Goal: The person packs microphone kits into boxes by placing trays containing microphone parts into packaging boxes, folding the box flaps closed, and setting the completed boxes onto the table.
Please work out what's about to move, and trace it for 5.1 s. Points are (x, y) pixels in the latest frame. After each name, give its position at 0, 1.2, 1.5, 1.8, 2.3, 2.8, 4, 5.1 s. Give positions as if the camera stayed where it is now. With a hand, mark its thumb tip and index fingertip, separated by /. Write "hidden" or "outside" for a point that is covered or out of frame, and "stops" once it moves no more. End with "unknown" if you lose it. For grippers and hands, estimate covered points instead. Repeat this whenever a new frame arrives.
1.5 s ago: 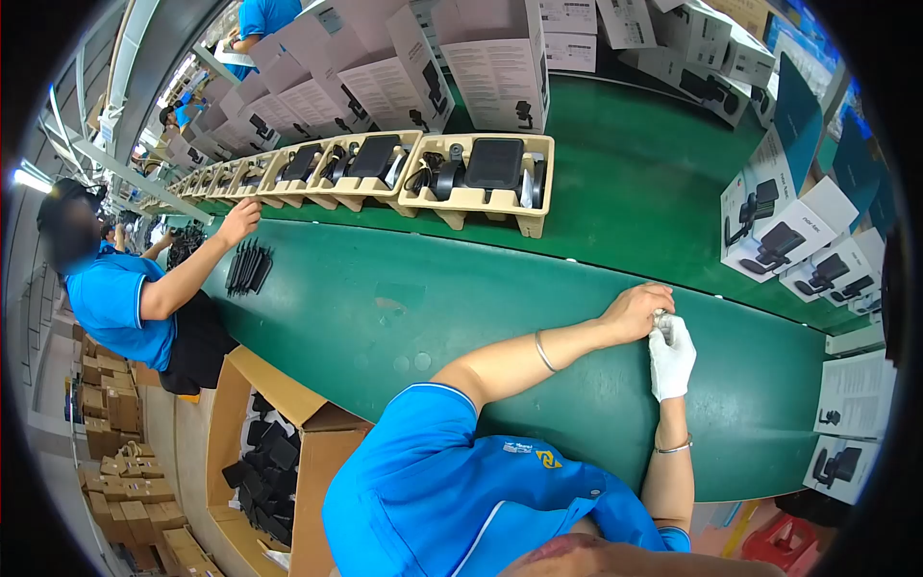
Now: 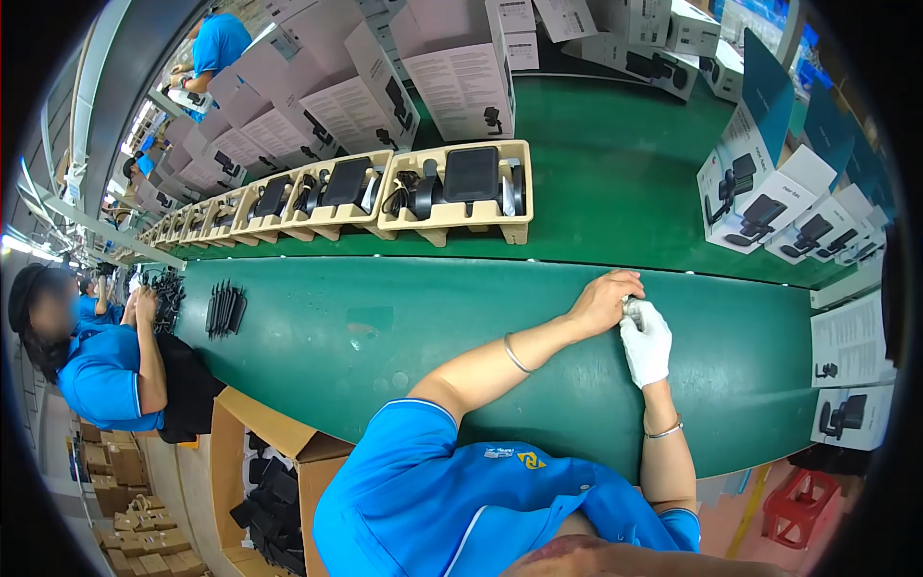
beige tray of microphone parts: (457, 188) (564, 235) (660, 355) (659, 359) (668, 441) (657, 416) hidden (711, 127)
white microphone box with teal lid: (464, 84) (466, 80) (444, 88) (500, 164) (595, 252) (591, 257) (586, 276) (685, 187)
left hand: (622, 301)/(639, 297) (438, 71)/(436, 38) (378, 81)/(323, 68) (454, 156)/(453, 147) (586, 272)/(584, 237) (567, 307)/(585, 274) (597, 391)/(634, 344) (638, 249)/(631, 195)
right hand: (626, 322)/(627, 312) (635, 278)/(654, 235) (697, 405)/(726, 366) (736, 348)/(731, 321) (725, 476)/(724, 457) (732, 432)/(729, 412) (622, 347)/(612, 322) (742, 211)/(739, 173)

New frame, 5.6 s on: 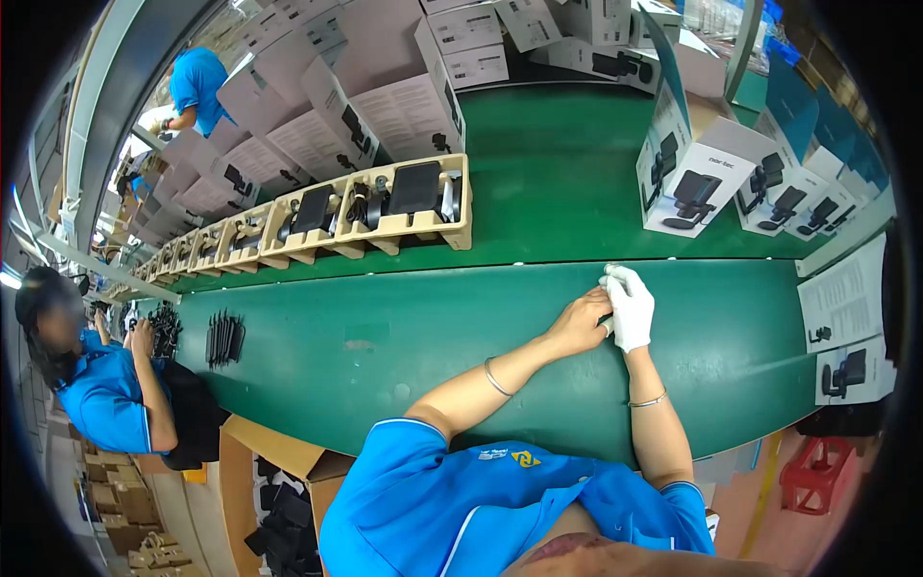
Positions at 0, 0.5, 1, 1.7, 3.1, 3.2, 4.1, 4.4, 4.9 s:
beige tray of microphone parts: (405, 201) (405, 201) (405, 201) (405, 201) (405, 201) (405, 201) (405, 201) (405, 201) (442, 211)
left hand: (606, 322)/(621, 306) (596, 318)/(607, 307) (587, 318)/(596, 309) (576, 315)/(584, 306) (552, 313)/(561, 307) (549, 316)/(558, 310) (533, 314)/(541, 309) (531, 317)/(547, 303) (382, 175)/(384, 150)
right hand: (611, 282)/(610, 267) (604, 282)/(600, 270) (597, 285)/(591, 274) (585, 284)/(580, 271) (562, 286)/(556, 273) (559, 287)/(554, 274) (543, 282)/(540, 271) (491, 185)/(503, 185) (499, 209)/(508, 208)

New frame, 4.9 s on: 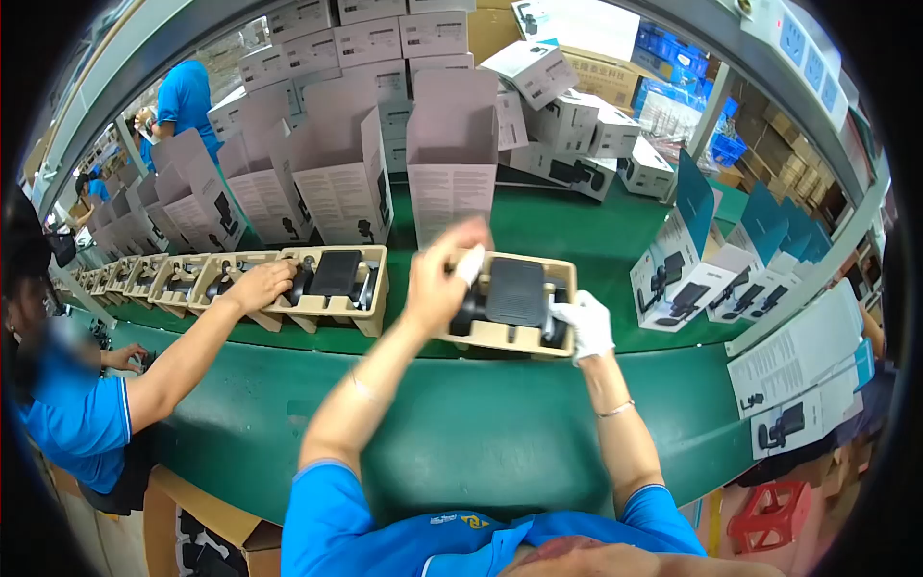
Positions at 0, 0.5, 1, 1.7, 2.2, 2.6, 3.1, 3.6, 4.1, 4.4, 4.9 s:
beige tray of microphone parts: (505, 303) (616, 428) (616, 441) (601, 463) (586, 444) (603, 371) (617, 243) hidden hidden hidden hidden
beige tray of microphone parts: (329, 283) (329, 283) (329, 283) (329, 283) (329, 283) (329, 283) (329, 283) (329, 283) (344, 286) (442, 330) (544, 392)
white microphone box with teal lid: (451, 185) (452, 193) (495, 301) (558, 337) (557, 346) (550, 336) (568, 252) (608, 253) stops
left hand: (477, 259)/(484, 235) (421, 191)/(369, 155) (498, 303)/(497, 282) (578, 418)/(587, 392) (570, 428)/(586, 401) (573, 421)/(591, 392) (566, 215)/(580, 252) (490, 274)/(493, 225) (349, 264)/(337, 244) (409, 267)/(413, 236) (293, 179)/(248, 155)
right hand: (558, 308)/(566, 308) (661, 459)/(666, 443) (687, 446)/(665, 444) (680, 483)/(673, 470) (647, 441)/(632, 439) (574, 415)/(576, 389) (633, 323)/(632, 304) (644, 240)/(657, 220) (384, 303)/(391, 312) (505, 368)/(509, 359) (640, 385)/(631, 373)

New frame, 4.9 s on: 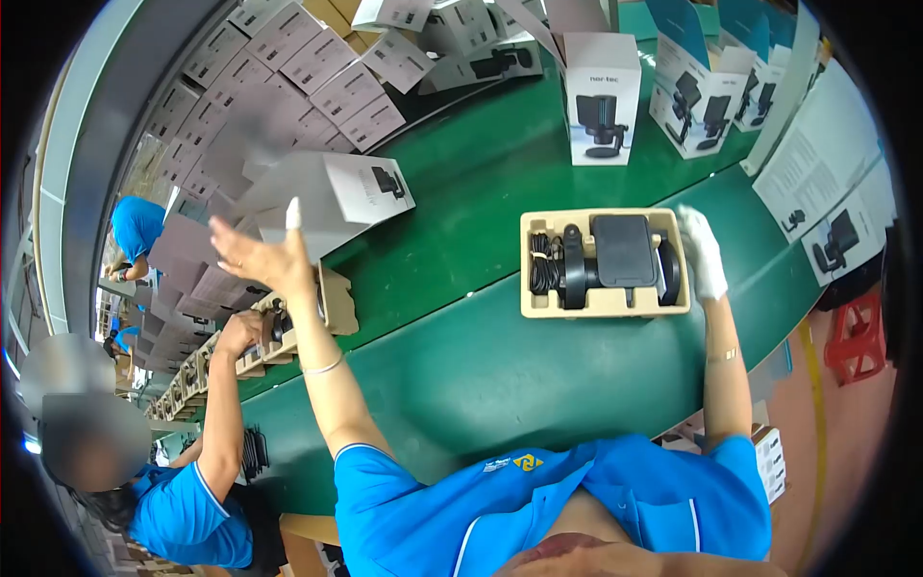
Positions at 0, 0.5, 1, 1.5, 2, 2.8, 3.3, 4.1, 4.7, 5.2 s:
beige tray of microphone parts: (604, 263) (616, 287) (620, 327) (594, 328) (562, 316) (460, 164) (448, 108) (420, 109) stops
beige tray of microphone parts: (310, 310) (310, 310) (310, 310) (310, 310) (310, 310) (310, 310) (310, 310) (298, 325) (367, 301) (539, 315)
white microphone box with teal lid: (335, 199) (406, 241) (477, 236) (467, 235) (468, 236) (443, 200) (476, 158) (470, 165) stops
white microphone box with teal lid: (245, 238) (245, 238) (245, 238) (245, 238) (245, 238) (245, 238) (245, 238) (245, 238) (245, 238) (247, 265)
left hand: (281, 202)/(230, 211) (371, 255)/(363, 239) (463, 266)/(460, 245) (482, 288)/(488, 261) (512, 312)/(512, 284) (392, 183)/(404, 152) (422, 239)/(395, 201) (302, 306)/(293, 291) (374, 268)/(379, 240) (264, 240)/(240, 231)
right hand: (688, 220)/(676, 212) (688, 252)/(665, 245) (707, 294)/(685, 292) (683, 286)/(660, 285) (589, 341)/(581, 325) (524, 234)/(503, 205) (513, 116)/(495, 91) (330, 303)/(347, 303) (426, 276)/(424, 272) (617, 326)/(614, 318)

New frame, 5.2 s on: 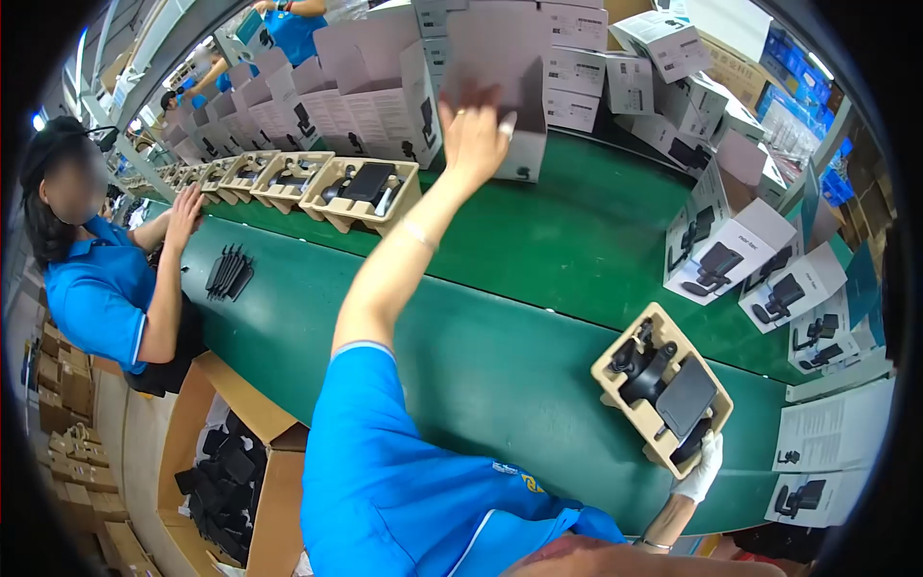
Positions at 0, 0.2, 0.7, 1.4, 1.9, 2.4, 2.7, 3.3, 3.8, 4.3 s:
beige tray of microphone parts: (663, 389) (665, 388) (651, 406) (605, 416) (588, 400) (589, 394) (576, 373) (577, 333) (548, 290) (555, 291)
white microphone box with teal lid: (505, 133) (494, 169) (544, 245) (561, 256) (533, 246) (520, 241) (523, 241) (522, 243) (508, 220) (513, 226)
left hand: (508, 127)/(492, 96) (449, 129)/(409, 95) (552, 254)/(556, 232) (577, 314)/(586, 294) (566, 315)/(577, 297) (534, 305)/(550, 285) (547, 319)/(560, 285) (541, 316)/(546, 295) (520, 271)/(525, 258) (529, 291)/(539, 270)
right hand: (706, 437)/(706, 430) (732, 421)/(723, 411) (713, 459)/(694, 437) (683, 436)/(667, 421) (674, 433)/(656, 418) (678, 419)/(650, 396) (663, 381)/(635, 362) (571, 355)/(570, 342) (549, 312)/(549, 314) (549, 294)/(546, 303)

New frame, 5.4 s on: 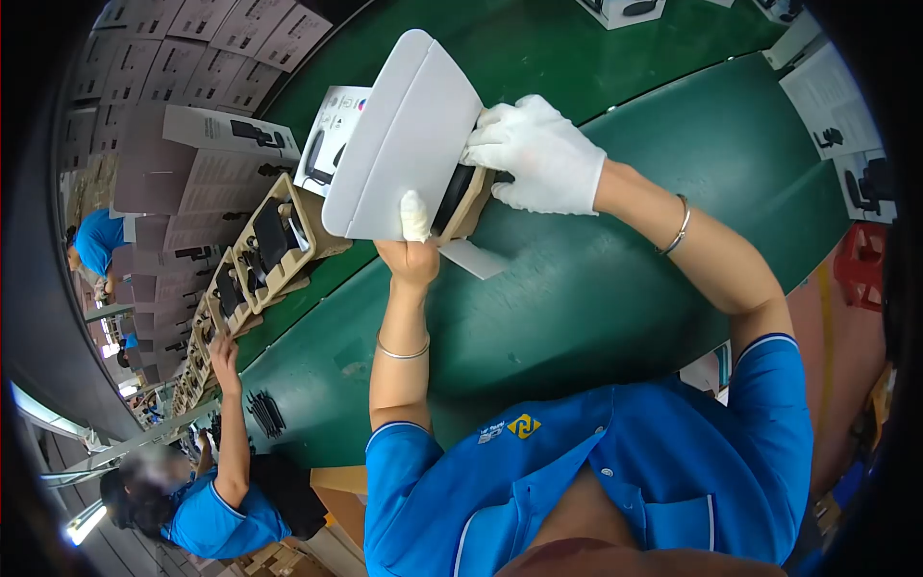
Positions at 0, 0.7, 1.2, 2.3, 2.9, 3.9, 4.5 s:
beige tray of microphone parts: (464, 202) (460, 202) (432, 186) outside hidden hidden hidden
beige tray of microphone parts: (283, 235) (283, 235) (283, 235) (283, 235) (283, 235) (285, 232) (479, 241)
white microphone box with teal lid: (375, 147) (372, 153) (358, 158) (447, 24) (446, 23) (417, 47) (417, 47)
white microphone box with teal lid: (228, 162) (228, 162) (228, 162) (228, 162) (228, 162) (228, 162) (240, 249)
left hand: (409, 200)/(391, 169) (398, 227)/(383, 198) (381, 220)/(370, 188) (339, 17)/(359, 6) (330, 17)/(348, 10) (211, 226)/(198, 201) (172, 310)/(147, 325)
right hand: (503, 166)/(478, 154) (500, 209)/(496, 197) (440, 220)/(437, 195) outside outside (289, 201)/(305, 203) (547, 233)/(539, 214)

